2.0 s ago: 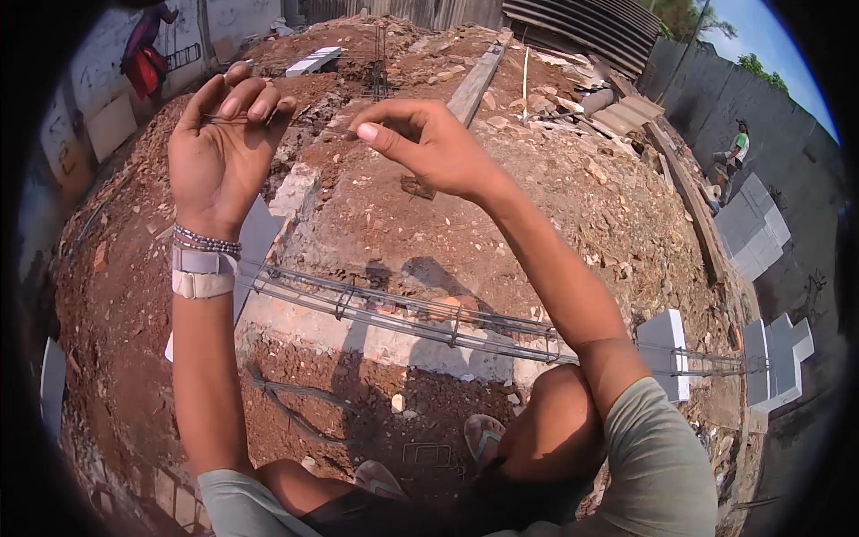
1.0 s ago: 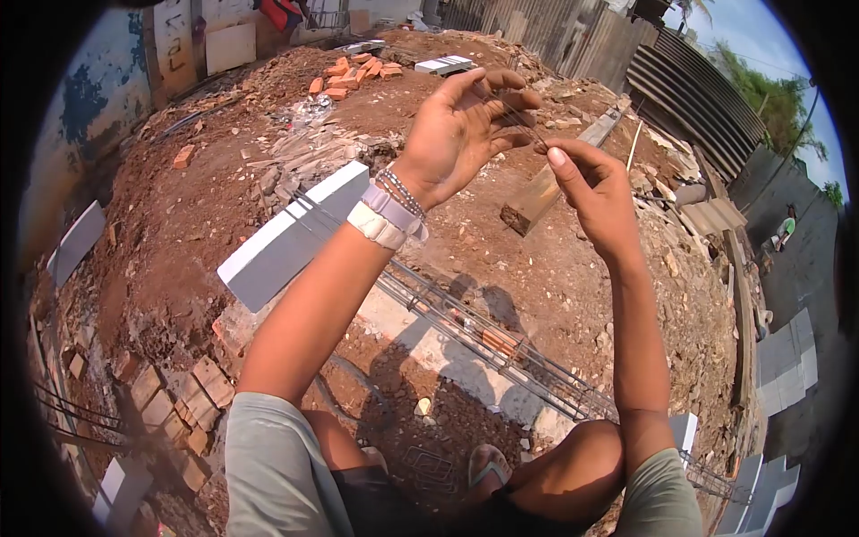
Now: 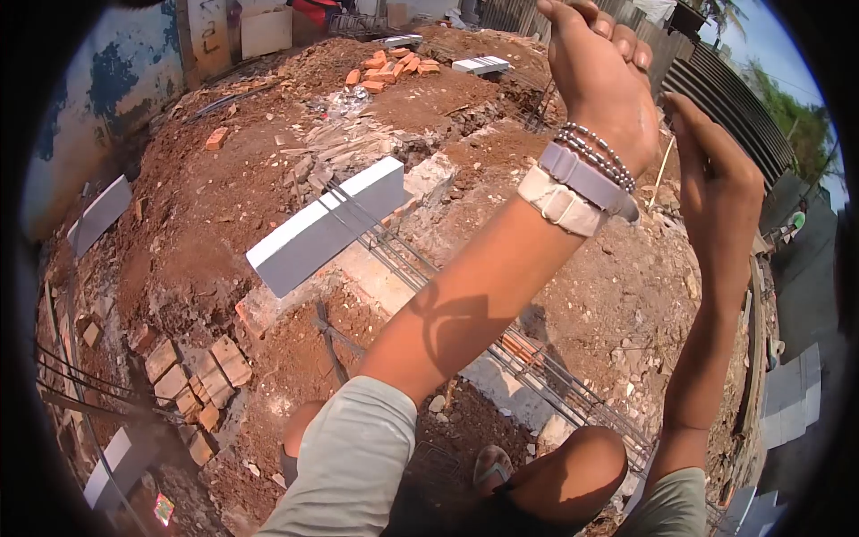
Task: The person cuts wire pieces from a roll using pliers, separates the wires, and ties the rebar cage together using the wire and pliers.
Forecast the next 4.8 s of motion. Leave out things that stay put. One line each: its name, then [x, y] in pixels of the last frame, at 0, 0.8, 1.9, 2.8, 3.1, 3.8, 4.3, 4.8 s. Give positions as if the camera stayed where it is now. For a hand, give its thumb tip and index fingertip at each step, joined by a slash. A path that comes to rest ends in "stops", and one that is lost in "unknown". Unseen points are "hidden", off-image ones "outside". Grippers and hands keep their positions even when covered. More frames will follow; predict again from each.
thin twisted tie wire: [658, 102] [589, 351] [575, 369] [662, 345] [655, 350] [653, 356] [592, 399] [650, 360]
left hand: outside/[588, 15] [541, 272]/[542, 302] [551, 266]/[555, 304] [600, 289]/[599, 336] [589, 276]/[592, 322] [604, 280]/[598, 321] [594, 272]/[585, 306] [599, 287]/[638, 291]
right hand: [681, 128]/[676, 101] [637, 374]/[616, 373] [589, 416]/[589, 415] [688, 347]/[691, 349] [687, 363]/[686, 381] [716, 352]/[691, 372] [622, 442]/[618, 463] [665, 385]/[646, 412]

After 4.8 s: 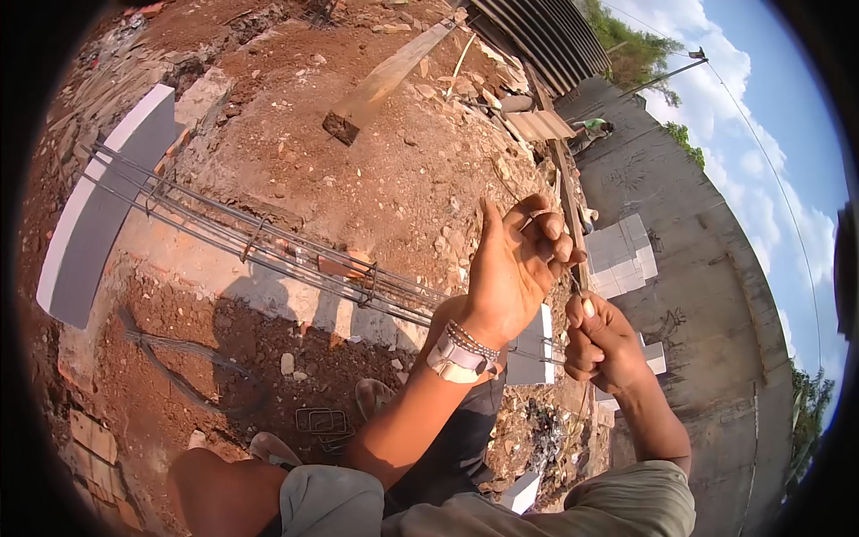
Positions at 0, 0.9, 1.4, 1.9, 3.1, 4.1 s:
thin twisted tie wire: [573, 278] [513, 314] [550, 288] [560, 287] [554, 309] [572, 321]
left hand: [486, 198]/[544, 202] [456, 176]/[474, 226] [468, 190]/[480, 239] [497, 206]/[507, 261] [505, 217]/[506, 255] [546, 235]/[540, 282]
right hand: [590, 299]/[576, 328] [531, 398]/[521, 395] [616, 291]/[601, 296] [570, 286]/[566, 295] [582, 405]/[574, 410] [601, 311]/[598, 317]

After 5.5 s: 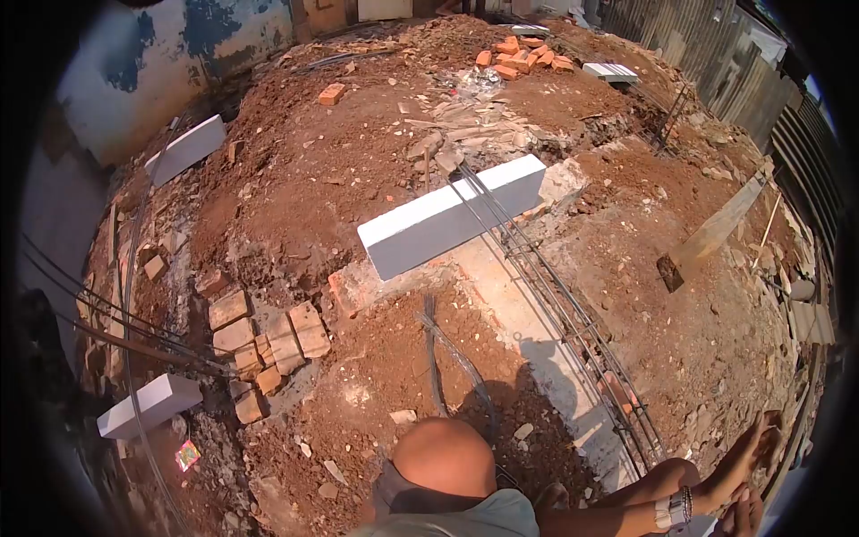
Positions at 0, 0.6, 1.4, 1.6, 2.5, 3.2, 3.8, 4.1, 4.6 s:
thin twisted tie wire: [765, 463] [709, 421] [712, 464] [706, 440] [721, 468] [728, 481] [734, 488] [737, 493] [730, 449]
left hand: [702, 310]/[707, 338] [691, 324]/[701, 345] [718, 360]/[709, 398] [703, 343]/[697, 380] [727, 383]/[717, 427] [742, 399]/[728, 444] [740, 406]/[728, 447] [750, 414]/[734, 456] [740, 371]/[730, 414]
right hand: [742, 497]/[741, 495] [732, 527]/[721, 525] outside [733, 515]/[721, 532] outside outside unknown

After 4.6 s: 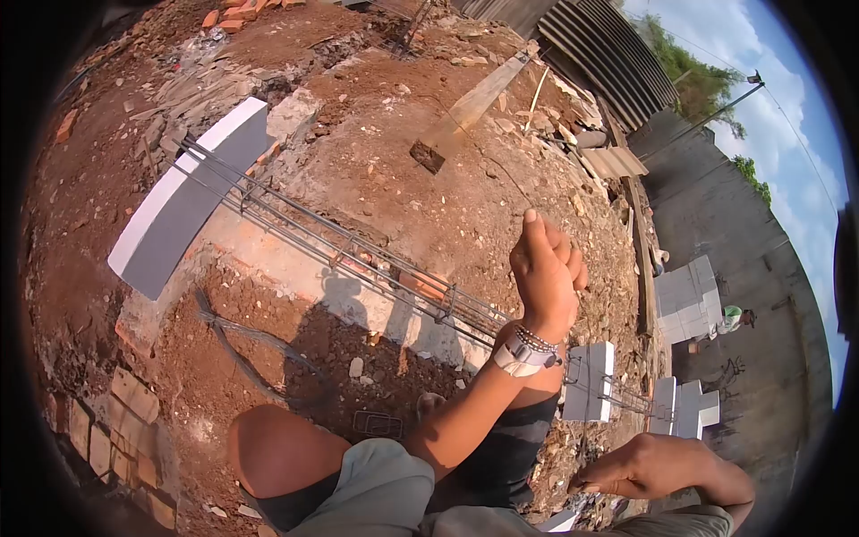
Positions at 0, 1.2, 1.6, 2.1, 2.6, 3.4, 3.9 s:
thin twisted tie wire: [570, 293] [572, 268] [512, 267] [515, 254] [505, 251] [565, 260] [532, 255]
left hand: [533, 211]/[546, 258] [553, 232]/[576, 260] [494, 205]/[499, 236] [468, 181]/[475, 221] [452, 185]/[466, 224] [529, 205]/[538, 244] [510, 210]/[517, 249]
right hand: [606, 464]/[594, 449] [592, 344]/[577, 363] [589, 398]/[587, 390] [606, 391]/[602, 389] [566, 393]/[571, 391] [610, 363]/[615, 361] [627, 431]/[599, 427]

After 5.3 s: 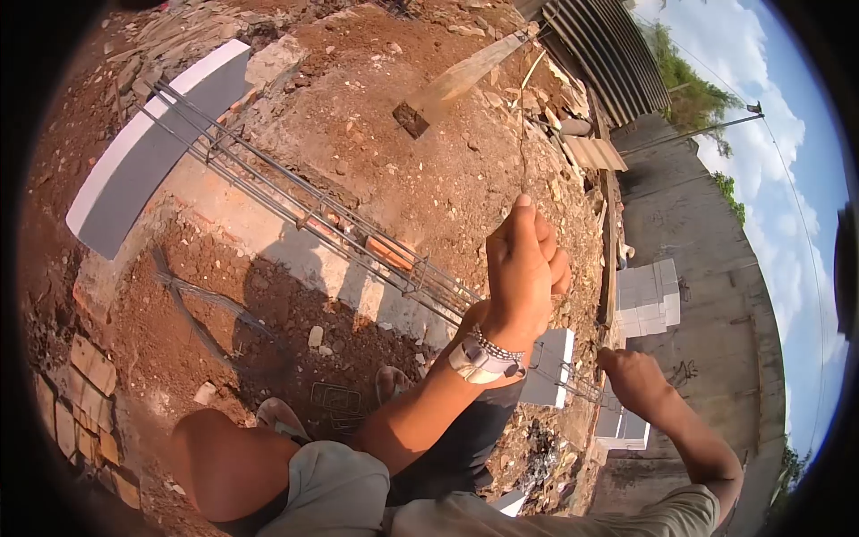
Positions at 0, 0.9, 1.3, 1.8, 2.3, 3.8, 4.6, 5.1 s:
thin twisted tie wire: [544, 255] [549, 267] [531, 254] [462, 211] [512, 238] [551, 205] [554, 226] [560, 222]
left hand: [524, 196]/[528, 246] [535, 200]/[530, 249] [510, 194]/[510, 241] [431, 142]/[441, 181] [483, 212]/[539, 218] [566, 207]/[559, 256] [566, 224]/[560, 265] [565, 215]/[557, 259]
right hand: [573, 431]/[572, 420] [633, 336]/[628, 331] [596, 358]/[591, 347] [591, 339]/[590, 364] [586, 318]/[573, 337] [604, 326]/[606, 324] [543, 408]/[554, 406] [542, 447]/[547, 437]

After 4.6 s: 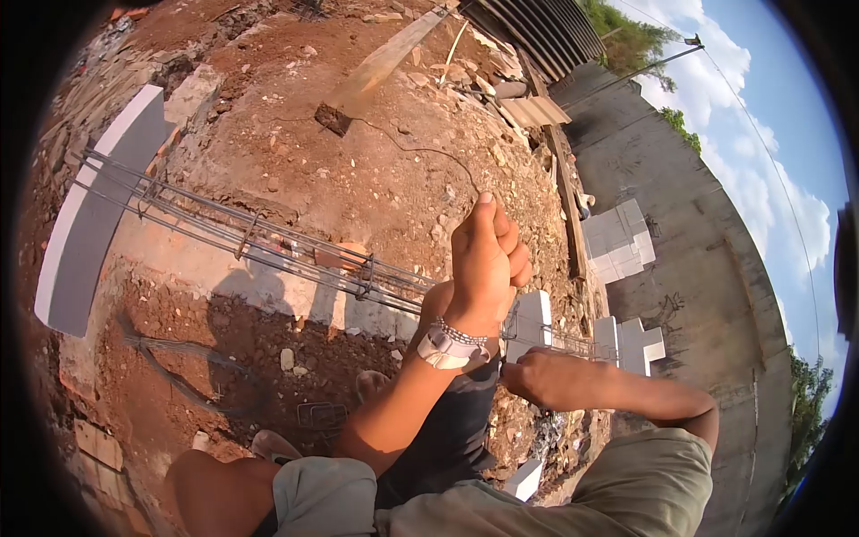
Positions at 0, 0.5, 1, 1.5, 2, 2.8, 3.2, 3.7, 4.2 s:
thin twisted tie wire: [481, 195] [477, 190] [463, 183] [494, 194] [460, 183] [492, 203] [478, 167] [496, 189] [492, 192]
left hand: [488, 190]/[491, 237] [482, 181]/[484, 232] [467, 176]/[473, 226] [495, 192]/[493, 243] [466, 177]/[473, 226] [500, 197]/[496, 247] [484, 164]/[478, 212] [501, 201]/[510, 244] [508, 215]/[513, 258]
right hand: [518, 388]/[529, 382] [516, 436]/[523, 421] [550, 415]/[547, 413] [627, 392]/[616, 403] [525, 419]/[530, 408] [658, 270]/[642, 283] [517, 389]/[524, 409] [542, 320]/[534, 339] [557, 284]/[548, 303]

